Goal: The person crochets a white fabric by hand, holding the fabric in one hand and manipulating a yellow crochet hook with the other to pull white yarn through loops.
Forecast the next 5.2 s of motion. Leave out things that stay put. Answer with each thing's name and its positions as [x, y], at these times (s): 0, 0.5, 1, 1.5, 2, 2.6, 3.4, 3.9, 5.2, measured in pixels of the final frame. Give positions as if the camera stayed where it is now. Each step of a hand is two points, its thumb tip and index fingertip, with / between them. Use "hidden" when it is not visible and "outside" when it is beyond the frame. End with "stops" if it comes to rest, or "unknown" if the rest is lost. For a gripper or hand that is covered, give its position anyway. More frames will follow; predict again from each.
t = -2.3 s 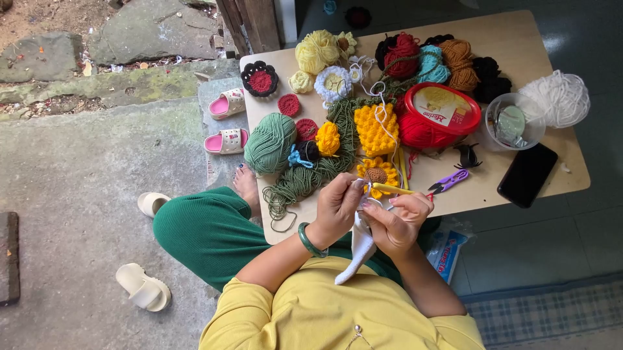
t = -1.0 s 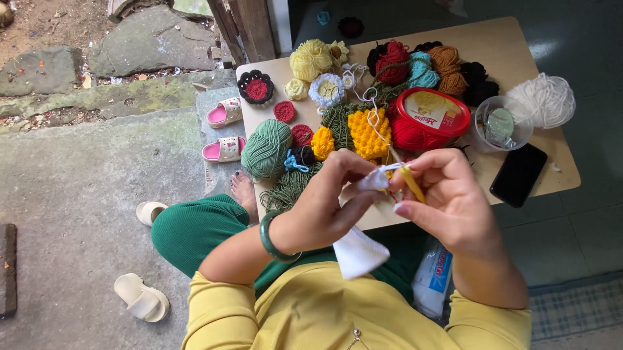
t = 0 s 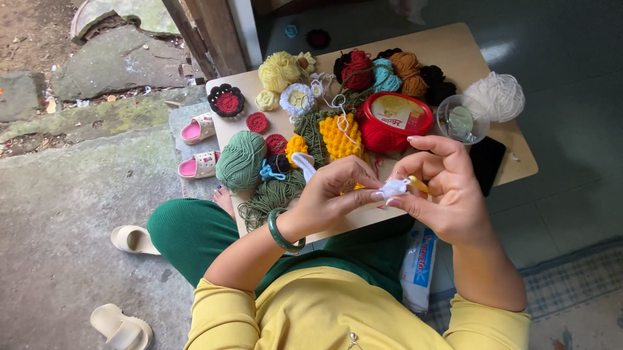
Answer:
white crocheted fabric: [387, 190] [391, 185] [440, 250] [421, 169] [368, 234] [346, 221] [325, 227] [328, 232] [328, 235]
yellow crochet hook: [419, 184] [425, 176] [518, 196] [520, 164] [447, 169] [382, 184] [357, 206] [361, 208] [367, 212]
left hand: [380, 195]/[382, 185] [376, 210]/[378, 201] [366, 177]/[379, 172] [364, 196]/[382, 177] [412, 194]/[405, 134] [368, 201]/[337, 128] [335, 219]/[323, 165] [337, 211]/[343, 175] [352, 214]/[350, 179]
right hand: [386, 203]/[412, 139] [392, 186]/[416, 136] [498, 230]/[464, 206] [436, 175]/[497, 160] [402, 167]/[442, 168] [381, 193]/[373, 175] [362, 210]/[350, 198] [366, 212]/[353, 200] [370, 216]/[359, 202]

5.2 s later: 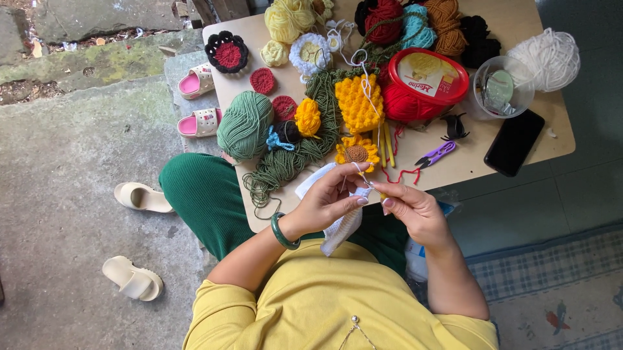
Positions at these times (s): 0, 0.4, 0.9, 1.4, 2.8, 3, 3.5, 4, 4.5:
white crocheted fabric: [339, 222] [339, 224] [340, 227] [344, 225] [344, 225] [343, 224] [336, 217] [320, 191] [333, 222]
yellow crochet hook: [383, 196] [385, 199] hidden hidden [374, 197] [381, 201] [392, 206] [385, 199] [389, 198]
left hand: [367, 200]/[367, 160] [366, 205]/[371, 170] [365, 208]/[370, 179] [364, 199]/[369, 185] [368, 198]/[360, 154] [368, 200]/[365, 156] [367, 196]/[372, 173] [371, 195]/[383, 169] [370, 201]/[376, 166]
right hand: [386, 201]/[374, 184] [396, 203]/[374, 192] [407, 211]/[376, 197] [395, 210]/[371, 193] [378, 198]/[370, 181] [378, 201]/[367, 182] [398, 211]/[379, 191] [392, 198]/[382, 176] [392, 203]/[389, 190]

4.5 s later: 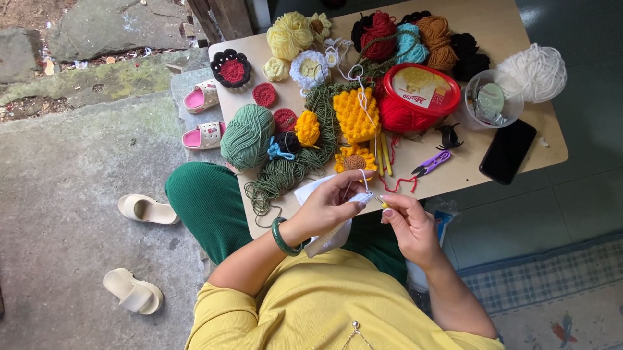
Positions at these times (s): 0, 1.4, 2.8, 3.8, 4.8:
white crocheted fabric: [331, 228] [324, 228] [342, 240] [345, 239] [346, 236]
yellow crochet hook: [385, 205] [390, 216] [397, 222] [391, 215] [400, 217]
left hand: [366, 208]/[372, 174] [359, 212]/[374, 193] [373, 224]/[382, 179] [371, 206]/[383, 185] [376, 213]/[381, 172]
right hand: [388, 209]/[384, 197] [395, 221]/[383, 211] [403, 223]/[383, 210] [398, 221]/[379, 203] [408, 222]/[388, 205]

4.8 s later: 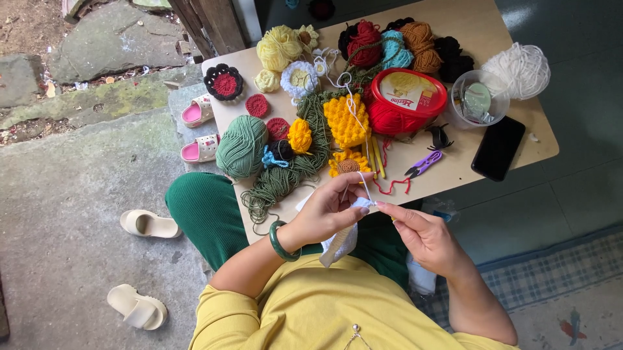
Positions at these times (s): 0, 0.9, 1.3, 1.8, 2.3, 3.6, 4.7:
white crocheted fabric: [340, 238] [337, 235] [329, 235] [331, 239] [333, 243] [355, 238] [352, 239]
left hand: [368, 213]/[371, 173] [366, 212]/[375, 174] [360, 213]/[374, 183] [375, 225]/[384, 186] [364, 212]/[375, 197] [367, 200]/[376, 180] [364, 204]/[376, 185]
right hand: [400, 221]/[379, 205] [395, 219]/[397, 199] [400, 225]/[395, 205] [395, 221]/[377, 203] [396, 224]/[373, 209] [390, 213]/[371, 192] [393, 215]/[377, 193]

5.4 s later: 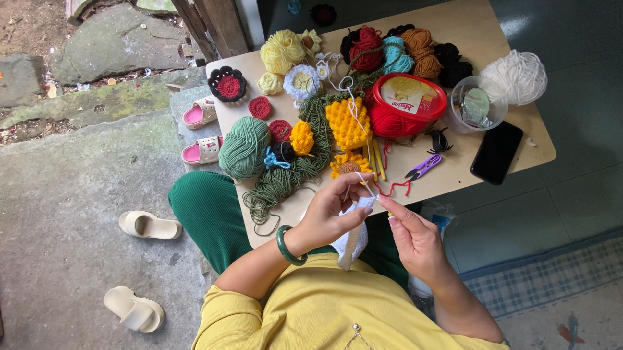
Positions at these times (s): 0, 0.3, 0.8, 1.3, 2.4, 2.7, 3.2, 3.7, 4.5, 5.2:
white crocheted fabric: [350, 235] [349, 239] [351, 244] [353, 243] [321, 204] [343, 242] [324, 237] [345, 239] [294, 214] [337, 219]
yellow crochet hook: [390, 214] [389, 219] [388, 217] [386, 215] [390, 214] [389, 210] [398, 224] [399, 218] [404, 190] [407, 167]
left hand: [374, 211]/[372, 176] [371, 212]/[372, 178] [365, 211]/[377, 196] [372, 212]/[379, 196] [377, 214]/[390, 190] [374, 216]/[377, 174] [360, 219]/[376, 189] [385, 227]/[391, 185] [379, 192]/[405, 173] [393, 165]/[400, 126]
right hand: [395, 222]/[380, 199] [394, 225]/[377, 206] [396, 226]/[378, 209] [393, 220]/[378, 201] [397, 215]/[384, 195] [393, 217]/[391, 193] [401, 229]/[399, 204] [406, 224]/[386, 204] [419, 208]/[409, 189] [414, 169]/[402, 148]

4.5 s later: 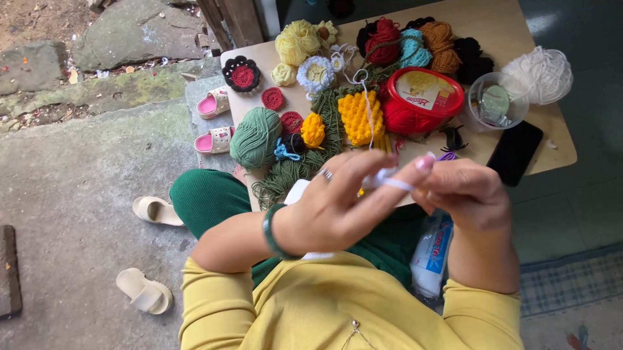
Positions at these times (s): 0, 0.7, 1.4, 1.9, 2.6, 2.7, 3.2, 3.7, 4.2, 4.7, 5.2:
white crocheted fabric: [304, 199] [346, 210] [332, 207] [333, 211] [335, 214] [334, 214] [331, 212] [320, 219] [318, 219] [316, 221] [312, 220]
yellow crochet hook: [415, 184] [421, 161] [398, 169] hidden hidden hidden [393, 169] [401, 172] [404, 173] [417, 186] [422, 197]
left hand: [391, 181]/[420, 161] [406, 158]/[415, 118] [377, 162]/[388, 130] [377, 159]/[393, 138] [379, 159]/[393, 135] [379, 158]/[393, 136] [385, 167]/[385, 129] [388, 169]/[397, 140] [391, 173]/[394, 130] [383, 180]/[396, 142] [376, 184]/[395, 163]
right hand: [432, 201]/[422, 180] [427, 164]/[416, 141] [410, 174]/[391, 159] [411, 174]/[389, 161] [402, 179]/[389, 158] [401, 178]/[389, 157] [399, 173]/[391, 158] [414, 187]/[395, 167] [409, 177]/[411, 160] [414, 189]/[421, 168] [420, 201]/[417, 176]

